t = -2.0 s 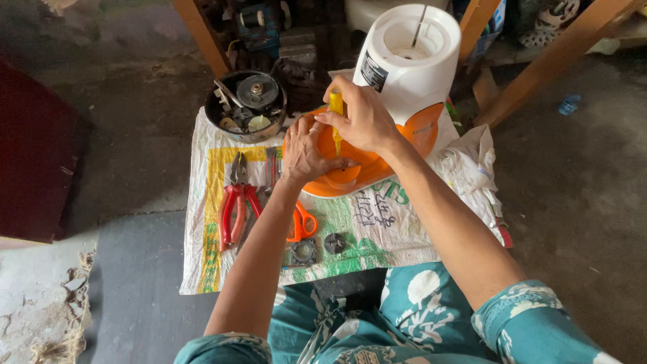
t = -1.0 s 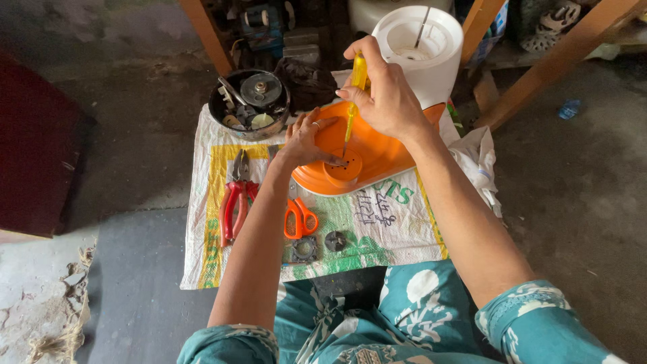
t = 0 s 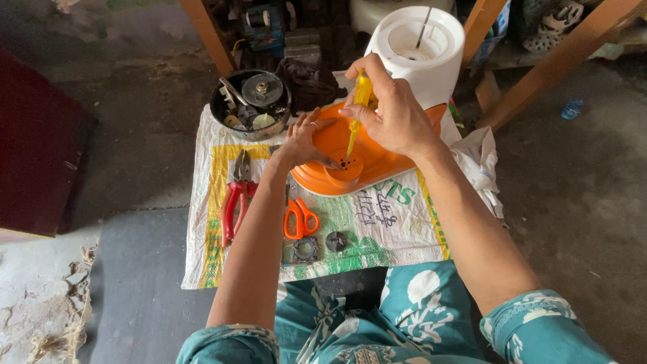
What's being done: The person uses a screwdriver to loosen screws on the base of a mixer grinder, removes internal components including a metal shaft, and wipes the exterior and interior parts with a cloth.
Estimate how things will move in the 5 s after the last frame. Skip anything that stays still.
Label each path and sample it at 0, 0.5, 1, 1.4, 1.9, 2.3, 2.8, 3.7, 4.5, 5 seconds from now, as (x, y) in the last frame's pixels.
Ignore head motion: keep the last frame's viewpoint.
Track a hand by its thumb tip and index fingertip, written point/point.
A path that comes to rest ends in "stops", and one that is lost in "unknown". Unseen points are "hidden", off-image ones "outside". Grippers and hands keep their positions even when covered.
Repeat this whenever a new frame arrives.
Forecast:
orange and white mixer grinder body: (376, 148) (396, 102) (399, 109) (398, 109) (392, 111) (414, 105) (393, 113) (388, 113) stops
yellow screwdriver: (358, 109) (349, 127) (344, 121) (340, 126) (339, 130) (357, 109) (340, 126) (329, 132) (340, 131) (341, 126)
right hand: (341, 108)/(353, 77) (338, 133)/(339, 113) (325, 122)/(349, 98) (325, 137)/(343, 111) (330, 142)/(333, 132) (342, 113)/(356, 90) (329, 138)/(338, 112) (326, 138)/(328, 127) (334, 143)/(337, 124) (331, 137)/(333, 124)

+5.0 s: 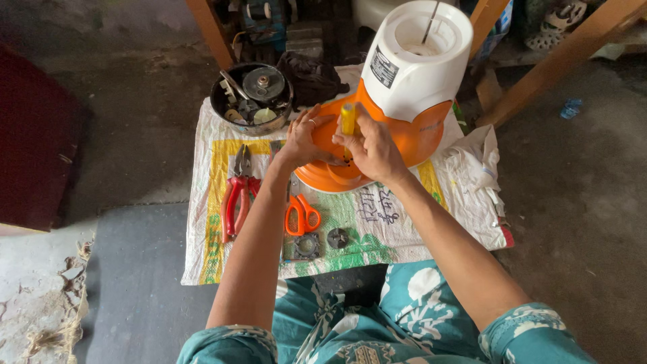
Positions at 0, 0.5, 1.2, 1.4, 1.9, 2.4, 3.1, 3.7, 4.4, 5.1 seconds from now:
orange and white mixer grinder body: (394, 109) (395, 113) (393, 115) (390, 117) (388, 128) (355, 111) (358, 109) (352, 113) stops
yellow screwdriver: (348, 124) (337, 122) (405, 136) (432, 152) (421, 168) (401, 117) (424, 133) (361, 162) (366, 165) (369, 167)
left hand: (340, 165)/(333, 114) (327, 153)/(293, 133) (329, 154)/(300, 155) (332, 138)/(310, 127) (336, 154)/(316, 140) (338, 166)/(308, 157) (368, 125)/(304, 100) (347, 132)/(303, 111) (355, 131)/(304, 109) (378, 19)/outside
right hand: (337, 135)/(339, 123) (330, 135)/(337, 120) (407, 120)/(408, 110) (438, 129)/(444, 125) (424, 152)/(434, 149) (392, 112)/(394, 104) (401, 131)/(410, 143) (348, 178)/(353, 176) (348, 186)/(355, 182) (367, 173)/(363, 169)

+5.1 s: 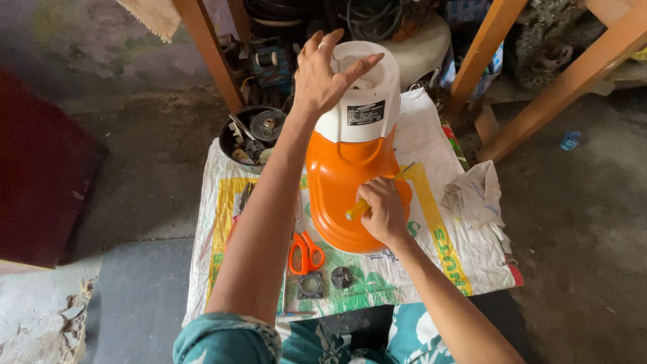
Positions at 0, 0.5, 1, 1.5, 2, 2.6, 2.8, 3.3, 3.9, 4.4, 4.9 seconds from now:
orange and white mixer grinder body: (356, 148) (357, 149) (360, 147) (357, 148) (359, 154) (385, 160) (385, 159) (362, 152) (358, 147) stops
yellow screwdriver: (370, 198) (368, 201) (372, 199) (371, 198) (377, 211) (390, 217) (390, 216) (385, 205) (389, 197) (412, 160) (401, 170)
off-white cloth: (473, 195) (473, 195) (473, 195) (473, 195) (473, 195) (473, 195) (473, 195) (473, 195) (473, 195) (473, 195) (471, 174)
left hand: (375, 64)/(339, 30) (390, 90)/(349, 41) (370, 71)/(341, 48) (342, 61)/(335, 46) (336, 79)/(334, 48) (383, 107)/(382, 58) (384, 112)/(382, 61) (343, 79)/(343, 50) (338, 183)/(328, 185) (331, 187)/(319, 188) (331, 186)/(320, 188)
right hand: (368, 204)/(364, 200) (369, 205)/(365, 200) (368, 204)/(365, 201) (370, 206)/(365, 202) (372, 223)/(369, 216) (377, 230)/(373, 222) (378, 230)/(373, 222) (376, 218)/(370, 209) (390, 203)/(382, 195) (400, 166)/(412, 141) (477, 189)/(481, 182)

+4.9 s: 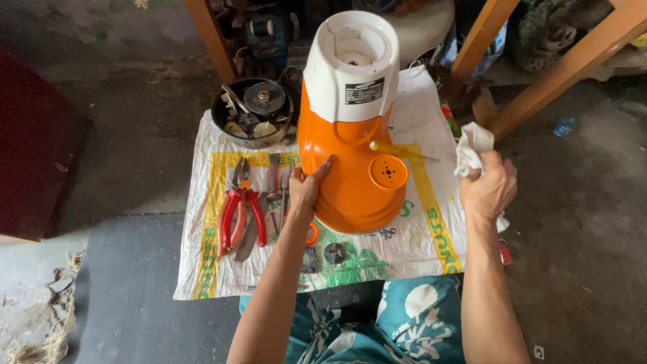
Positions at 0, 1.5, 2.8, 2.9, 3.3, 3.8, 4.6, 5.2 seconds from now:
orange and white mixer grinder body: (352, 125) (352, 120) (350, 123) (348, 122) (351, 122) (353, 123) (352, 112) (357, 133)
yellow screwdriver: (399, 151) (399, 151) (399, 151) (399, 151) (399, 151) (395, 146) (450, 201) (463, 205)
off-white cloth: (472, 152) (359, 172) (392, 184) (399, 177) (440, 169) (435, 215) stops
left hand: (327, 163)/(316, 165) (304, 161)/(309, 165) (298, 158)/(306, 176) (298, 159)/(307, 174) (297, 160)/(306, 171) (323, 157)/(320, 163) (346, 169)/(324, 156) (379, 190)/(349, 179)
right hand: (475, 168)/(480, 161) (315, 197)/(314, 172) (386, 209)/(383, 189) (392, 201)/(393, 185) (434, 174)/(451, 158) (381, 154)/(391, 138) (440, 175)/(435, 175) (452, 176)/(445, 170)

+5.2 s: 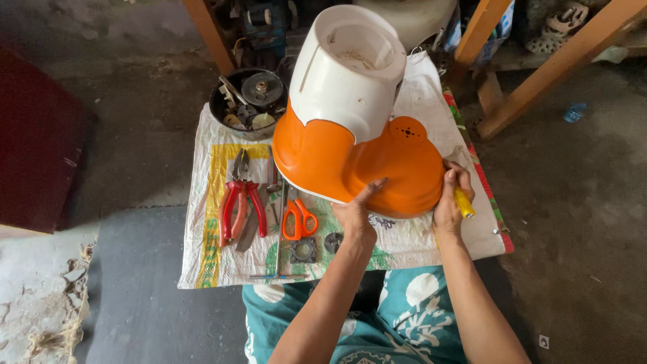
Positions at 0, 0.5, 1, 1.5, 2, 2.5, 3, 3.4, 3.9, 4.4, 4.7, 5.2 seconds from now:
orange and white mixer grinder body: (354, 126) (343, 125) (350, 126) (350, 126) (350, 126) (351, 154) (348, 162) (348, 160) (347, 162) (348, 161) (348, 159) (345, 141)
yellow screwdriver: (461, 198) (456, 195) (433, 195) (382, 231) (376, 228) stops
round black coupler: (333, 243) (333, 243) (333, 243) (333, 243) (333, 249) (363, 106) (326, 111) (324, 109) (325, 108) (324, 108) (325, 106) (322, 93)
left hand: (377, 183)/(348, 173) (381, 177)/(373, 170) (339, 188)/(335, 187) (305, 186)/(294, 178) (357, 100)/outside (355, 147)/(283, 27) (351, 154)/(276, 38) (352, 151)/(280, 38) (354, 150)/(280, 38) (353, 148)/(280, 40) (352, 146)/(279, 39) (348, 127)/(279, 31)
right hand: (451, 169)/(445, 163) (449, 170)/(445, 162) (424, 177)/(436, 168) (385, 233)/(371, 206) (335, 261)/(331, 246) (375, 129)/(374, 104) (346, 115)/(331, 100) (337, 112)/(336, 104) (334, 112)/(335, 102) (337, 112)/(340, 102) (344, 114)/(324, 99) (334, 95)/(330, 87)

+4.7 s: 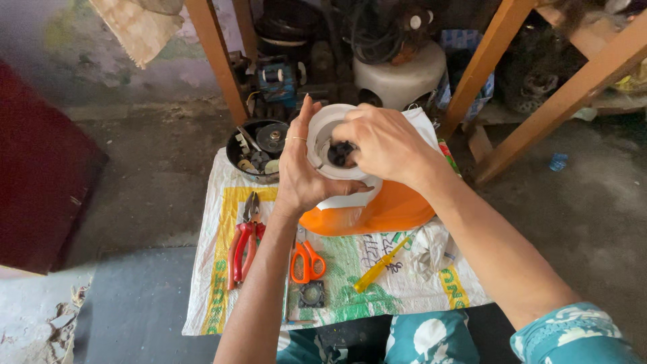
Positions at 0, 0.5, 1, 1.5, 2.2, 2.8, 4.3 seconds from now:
orange and white mixer grinder body: (359, 200) (355, 183) (355, 178) (354, 175) (357, 175) (358, 168) (361, 173)
round black coupler: (341, 153) (335, 140) (336, 132) (338, 125) (342, 127) stops
left hand: (365, 188)/(302, 96) (360, 170)/(300, 88) (361, 157)/(305, 84) (361, 159)/(312, 88) (359, 162)/(310, 88) (341, 202)/(295, 175) (257, 135)/(239, 135)
right hand: (357, 159)/(339, 146) (345, 142)/(341, 134) (338, 133)/(342, 123) (345, 131)/(334, 119) (340, 131)/(345, 122) (398, 175)/(408, 167) (396, 203)/(398, 186)

